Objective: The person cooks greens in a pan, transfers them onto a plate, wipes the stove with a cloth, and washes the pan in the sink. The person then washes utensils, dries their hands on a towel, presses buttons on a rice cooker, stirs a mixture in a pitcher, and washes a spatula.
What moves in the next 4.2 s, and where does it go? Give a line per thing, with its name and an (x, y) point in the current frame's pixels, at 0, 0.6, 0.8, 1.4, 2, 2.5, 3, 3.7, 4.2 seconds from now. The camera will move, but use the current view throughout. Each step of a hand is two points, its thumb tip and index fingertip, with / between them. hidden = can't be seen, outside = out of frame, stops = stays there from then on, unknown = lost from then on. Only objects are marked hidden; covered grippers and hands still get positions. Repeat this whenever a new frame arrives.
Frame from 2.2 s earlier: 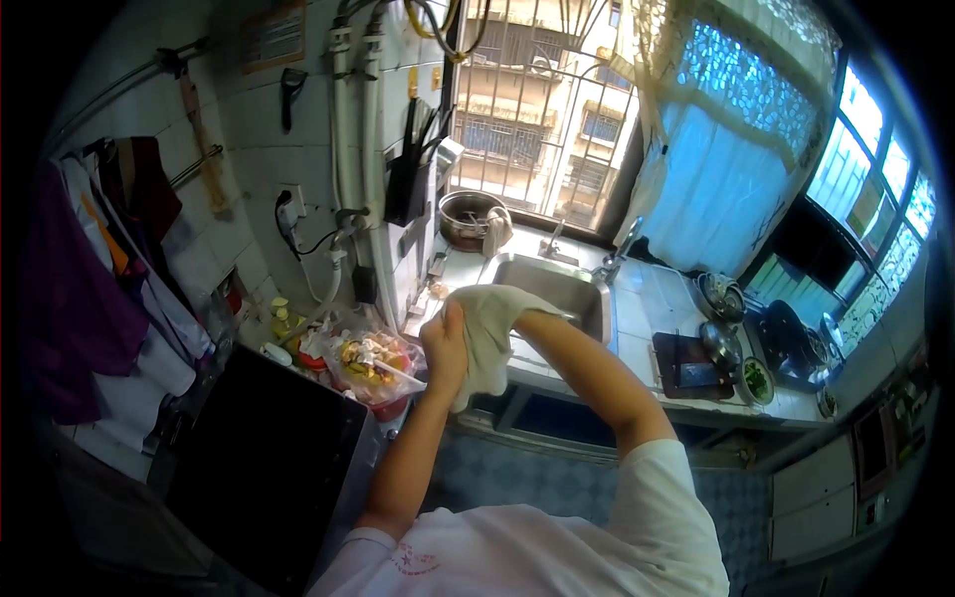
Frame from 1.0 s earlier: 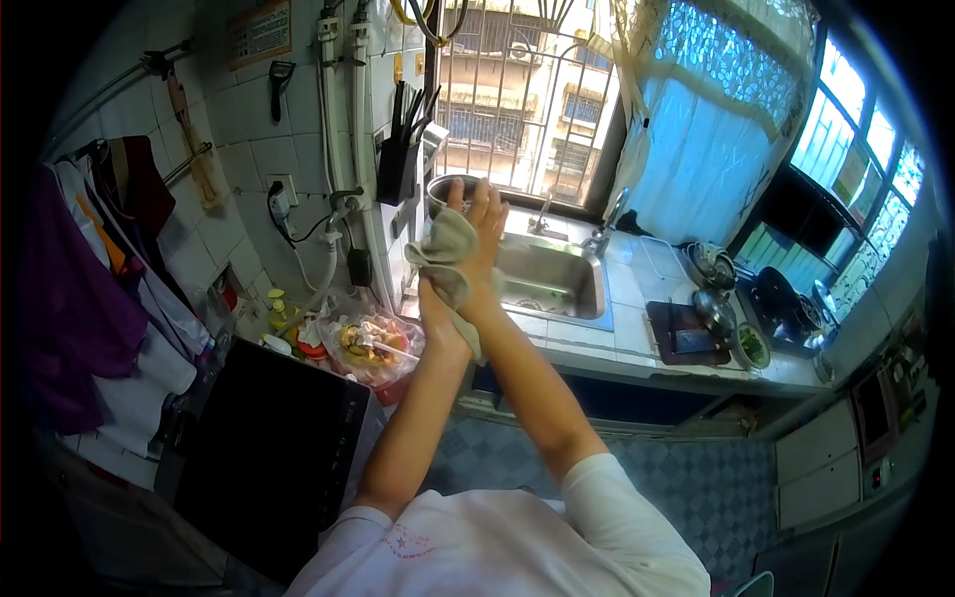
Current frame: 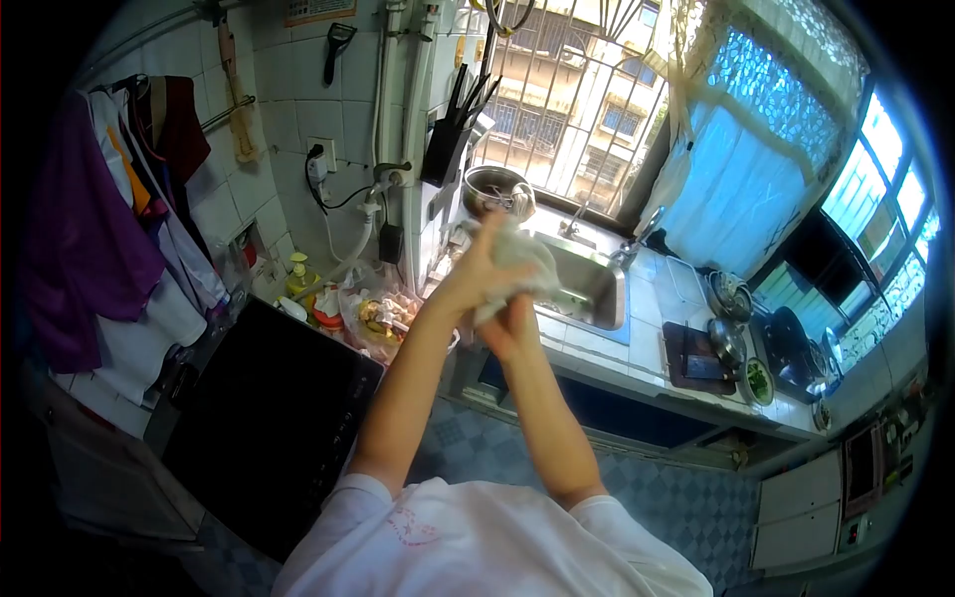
beige hand towel: (519, 266) (453, 329) (501, 297) (565, 273) (504, 311) (488, 333) (550, 232) (468, 91) (471, 105)
left hand: (520, 264)/(505, 217) (486, 224)/(524, 211) (511, 247)/(545, 232) (533, 317)/(538, 277) (455, 279)/(478, 276) (505, 322)/(506, 304) (495, 256)/(513, 216) (501, 181)/(506, 170) (503, 221)/(512, 182)
right hand: (516, 268)/(498, 251) (493, 251)/(473, 238) (524, 271)/(507, 257) (580, 247)/(573, 237) (483, 285)/(503, 261) (467, 298)/(480, 280) (555, 206)/(562, 197) (475, 76)/(486, 60) (495, 200)/(497, 188)

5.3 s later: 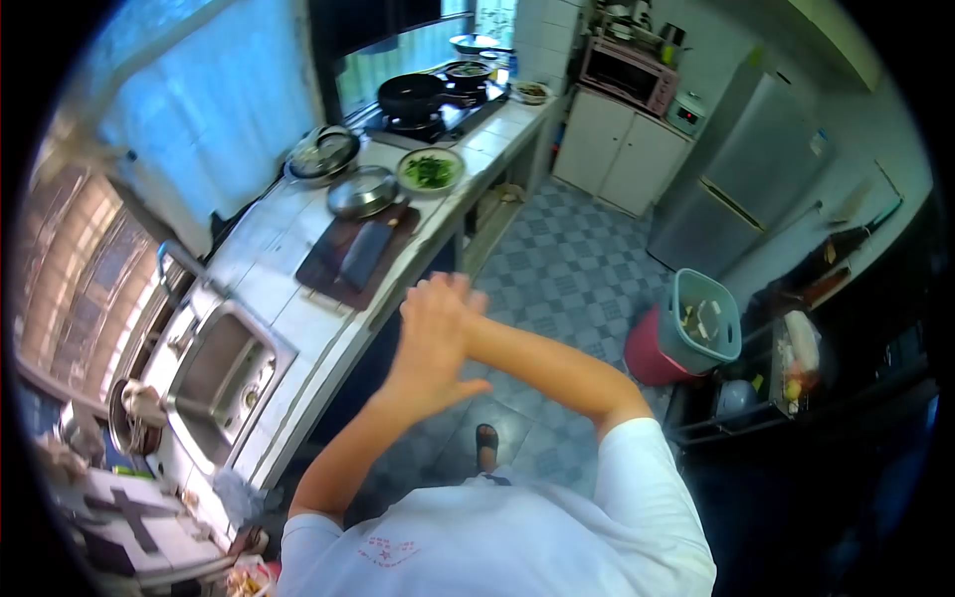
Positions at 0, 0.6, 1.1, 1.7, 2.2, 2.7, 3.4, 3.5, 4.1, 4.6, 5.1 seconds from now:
left hand: (482, 376)/(482, 298) (583, 182)/(604, 170) (622, 135)/(630, 114) (581, 94)/(584, 98) (468, 86)/(462, 84) (462, 63)/(452, 60) (521, 59)/(515, 56) (526, 60)/(520, 58) (536, 71)/(528, 69) (535, 79)/(527, 80) (511, 122)/(502, 126)
right hand: (408, 324)/(406, 309) (583, 178)/(578, 172) (581, 124)/(582, 115) (580, 89)/(579, 88) (545, 112)/(545, 113) (571, 49)/(574, 48) (596, 25)/(592, 28) (596, 24)/(591, 27) (600, 49)/(598, 50) (577, 38)/(573, 42) (531, 49)/(531, 57)

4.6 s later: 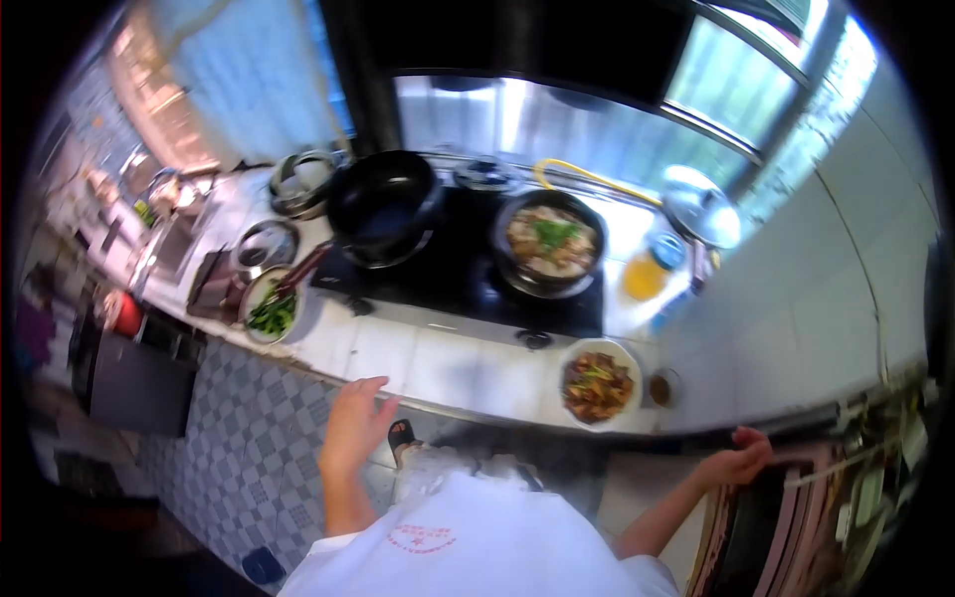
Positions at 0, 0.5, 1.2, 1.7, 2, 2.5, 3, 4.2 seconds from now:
pair of black chopsticks: (207, 276) (207, 276) (207, 276) (207, 276) (207, 276) (207, 276) (207, 276) (178, 261)
left hand: (392, 401)/(383, 383) (245, 380)/(241, 369) (254, 342)/(264, 335) (260, 341)/(265, 332) (235, 349)/(243, 347) (202, 355)/(208, 355) (187, 328)/(191, 326) (167, 288)/(171, 291)
right hand: (767, 443)/(750, 436) (506, 348)/(494, 360) (327, 317)/(332, 328) (307, 308)/(314, 321) (231, 206)/(234, 212) (239, 234)/(239, 228) (244, 226)/(245, 229) (175, 264)/(177, 261)

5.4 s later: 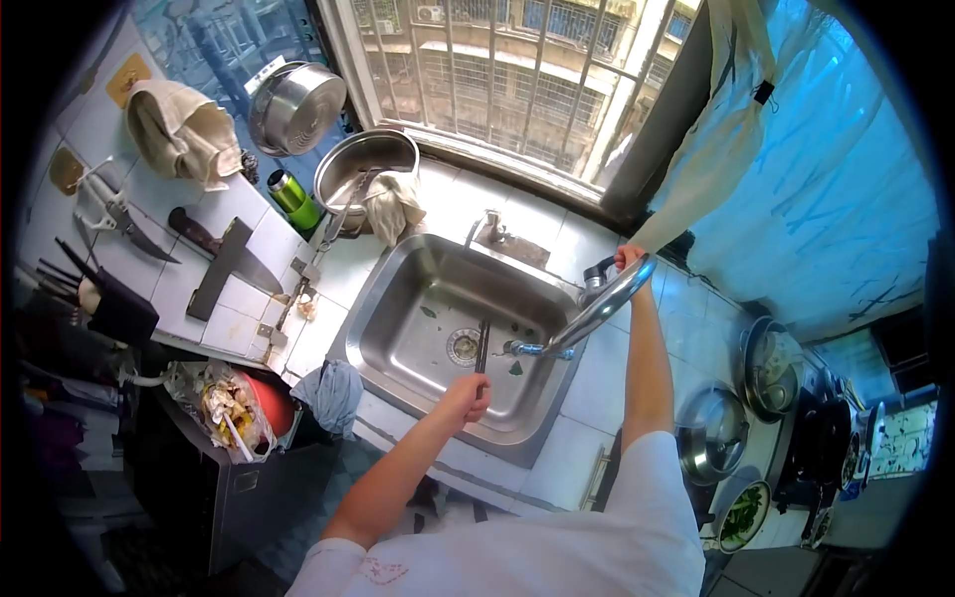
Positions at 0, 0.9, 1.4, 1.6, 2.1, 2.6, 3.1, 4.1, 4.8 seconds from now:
pair of black chopsticks: (482, 355) (490, 388) (481, 390) (481, 393) (471, 397) (483, 389) (492, 381) (518, 387) (440, 317)
chrome faucet lever: (606, 266) (606, 265) (606, 265) (606, 265) (606, 265) (606, 265) (606, 265) (606, 265) (588, 273)
left hand: (485, 379)/(480, 393) (487, 424)/(481, 437) (482, 423)/(480, 436) (482, 425)/(484, 436) (466, 436)/(457, 432) (478, 425)/(468, 428) (489, 415)/(488, 428) (487, 328)/(490, 333) (437, 297)/(434, 296)
right hand: (626, 249)/(619, 248) (492, 330)/(488, 334) (487, 335)/(480, 347) (485, 335)/(482, 347) (485, 330)/(482, 345) (485, 334)/(485, 335) (500, 318)/(493, 326) (484, 359)/(484, 364) (591, 277)/(598, 262)

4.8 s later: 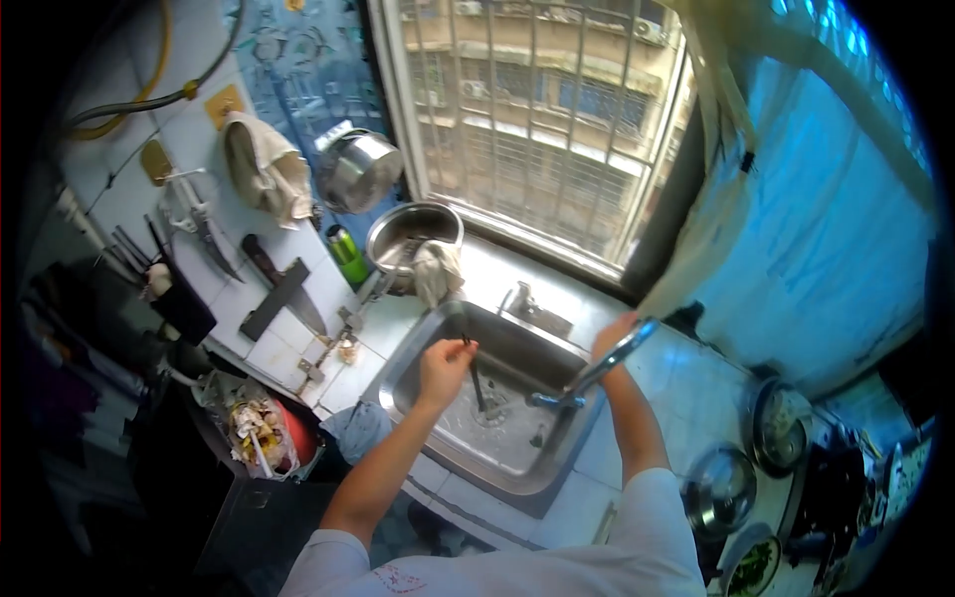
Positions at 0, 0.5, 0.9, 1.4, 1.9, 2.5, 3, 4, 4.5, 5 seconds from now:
pair of black chopsticks: (473, 366) (301, 337) (91, 213) (87, 231) (107, 241) hidden hidden hidden hidden hidden
chrome faucet lever: (604, 342) (584, 360) (616, 346) (616, 346) (616, 346) (616, 346) (616, 346) hidden hidden hidden
left hand: (473, 347)/(470, 346) (279, 290)/(284, 300) (63, 163)/(67, 172) (59, 184)/(63, 191) (87, 196)/(90, 203) (156, 427)/(148, 402) (415, 573)/(423, 563) outside outside unknown
right hand: (606, 343)/(613, 330) (563, 371)/(570, 361) (461, 447)/(467, 438) (414, 469)/(419, 460) (409, 484)/(415, 479) (358, 542)/(360, 526) outside outside outside unknown

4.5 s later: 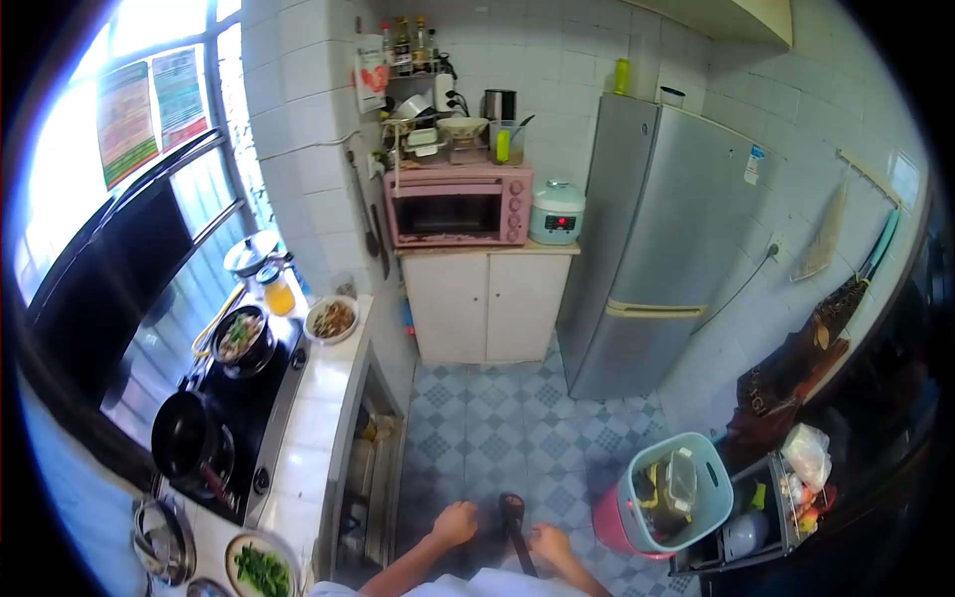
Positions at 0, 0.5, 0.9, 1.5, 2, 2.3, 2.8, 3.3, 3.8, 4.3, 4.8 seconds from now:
left hand: (473, 521)/(473, 511) (473, 392)/(472, 397) (484, 288)/(484, 286) (497, 183)/(493, 172) (496, 182)/(491, 176) (496, 183)/(491, 177) (496, 185)/(492, 180) (494, 189)/(490, 183) (494, 190)/(491, 184) (499, 164)/(492, 155) (507, 129)/(508, 141)
right hand: (530, 537)/(533, 530) (557, 369)/(556, 369) (532, 296)/(532, 296) (550, 250)/(549, 242) (552, 251)/(551, 245) (551, 252)/(551, 245) (549, 251)/(550, 248) (550, 181)/(554, 171) stops

